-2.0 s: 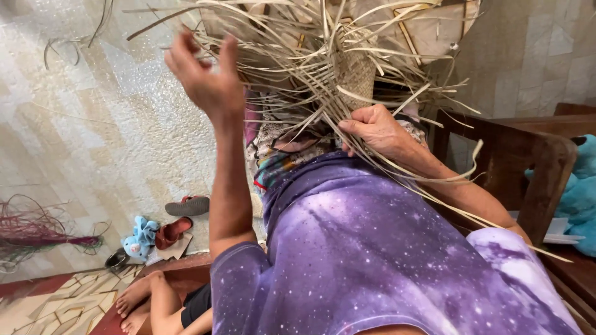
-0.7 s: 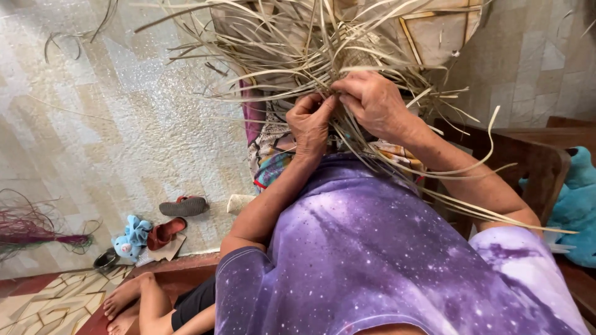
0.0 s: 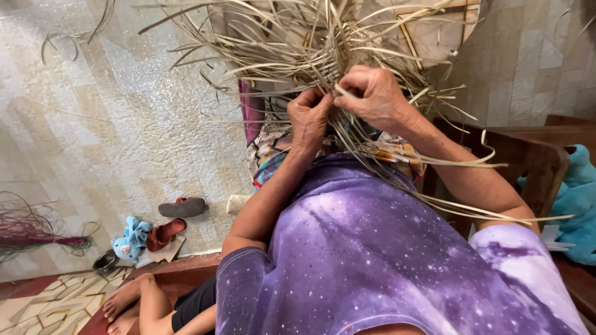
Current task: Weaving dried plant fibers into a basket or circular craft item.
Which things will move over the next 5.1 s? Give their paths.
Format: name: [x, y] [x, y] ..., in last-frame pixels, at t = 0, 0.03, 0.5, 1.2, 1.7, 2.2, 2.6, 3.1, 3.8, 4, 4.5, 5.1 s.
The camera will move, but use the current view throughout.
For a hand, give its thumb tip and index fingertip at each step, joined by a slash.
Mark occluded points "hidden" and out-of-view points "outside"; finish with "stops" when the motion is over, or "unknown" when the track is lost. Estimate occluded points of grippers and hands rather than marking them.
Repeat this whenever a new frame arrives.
left hand: [336, 91]/[333, 98] [336, 91]/[332, 99] [337, 90]/[331, 102] [341, 146]/[338, 149] [338, 98]/[324, 98] [324, 111]/[326, 106] [325, 110]/[325, 105] [327, 114]/[327, 116] [329, 108]/[330, 109] [325, 104]/[324, 101] [330, 105]/[332, 103] [338, 103]/[340, 108]
right hand: [333, 101]/[337, 98] [330, 104]/[335, 101] [308, 190]/[298, 187] [365, 64]/[384, 63] [364, 66]/[384, 53] [358, 68]/[376, 55] [356, 69]/[377, 60] [353, 77]/[376, 65] [320, 110]/[323, 103] [332, 115]/[333, 111] [334, 116]/[337, 116] [350, 117]/[351, 113]

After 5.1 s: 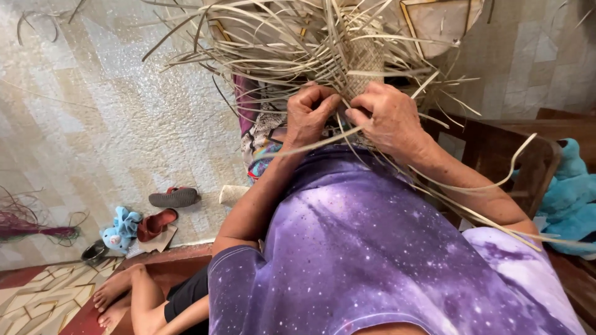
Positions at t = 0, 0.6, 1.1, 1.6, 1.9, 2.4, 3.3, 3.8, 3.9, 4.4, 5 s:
right hand: [350, 110]/[352, 106] [347, 105]/[325, 94] [337, 80]/[334, 84] [350, 104]/[348, 107] [355, 106]/[357, 105] [350, 106]/[365, 106] [360, 108]/[349, 103] [352, 92]/[342, 81] [351, 86]/[347, 87] [342, 83]/[341, 81] [358, 113]/[360, 111]

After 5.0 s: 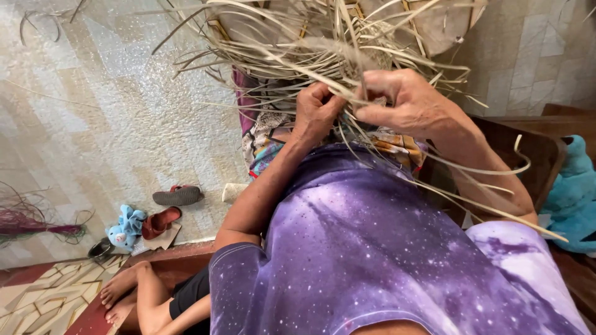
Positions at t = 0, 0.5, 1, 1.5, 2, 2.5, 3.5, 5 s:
left hand: [347, 91]/[342, 103] [350, 95]/[340, 109] [348, 91]/[343, 104] [346, 92]/[334, 105] [345, 91]/[341, 98] [346, 91]/[348, 84] [348, 86]/[344, 96] [302, 46]/[306, 44]
right hand: [357, 113]/[359, 111] [361, 106]/[376, 98] [361, 108]/[361, 108] [356, 87]/[343, 87] [353, 82]/[359, 90] [352, 81]/[353, 87] [377, 99]/[399, 76] [380, 117]/[376, 121]

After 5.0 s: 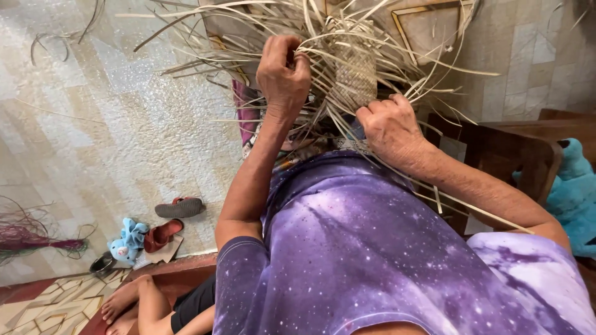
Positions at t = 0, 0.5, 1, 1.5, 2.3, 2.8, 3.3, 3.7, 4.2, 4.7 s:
partly woven straw basket with loose fiber strands: [346, 67] [346, 68] [342, 71] [344, 72] [335, 74] [328, 72] [323, 71] stops
left hand: [297, 54]/[300, 52] [283, 35]/[285, 35] [282, 86]/[257, 78] [326, 106]/[324, 100] [326, 102]/[318, 100] [328, 93]/[313, 96] [323, 94]/[315, 99] [324, 95]/[314, 97] [317, 97]/[310, 97] [322, 95]/[316, 93]
right hand: [375, 120]/[371, 124] [375, 124]/[371, 127] [354, 124]/[366, 124] [354, 100]/[366, 95] [348, 98]/[355, 96] [334, 93]/[328, 95] [337, 87]/[319, 84] [338, 84]/[319, 81] [336, 85]/[315, 85] [335, 86]/[320, 83]

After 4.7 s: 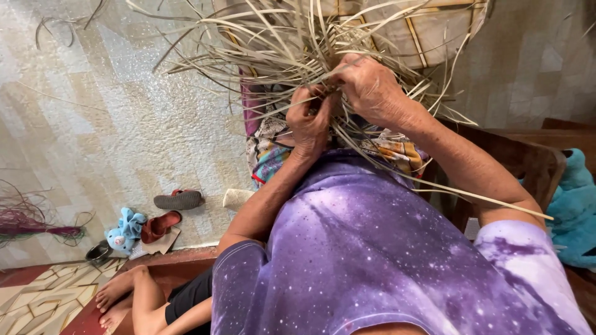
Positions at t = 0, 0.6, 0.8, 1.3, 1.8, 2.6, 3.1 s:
left hand: [333, 92]/[327, 90] [331, 95]/[323, 94] [331, 94]/[325, 92] [329, 91]/[329, 94] [324, 93]/[287, 62] [314, 71]/[306, 96] [333, 115]/[333, 93]
right hand: [346, 84]/[331, 80] [347, 92]/[342, 90] [340, 92]/[331, 85] [338, 88]/[341, 84] [349, 89]/[349, 86] [346, 106]/[349, 99] [344, 115]/[343, 103]

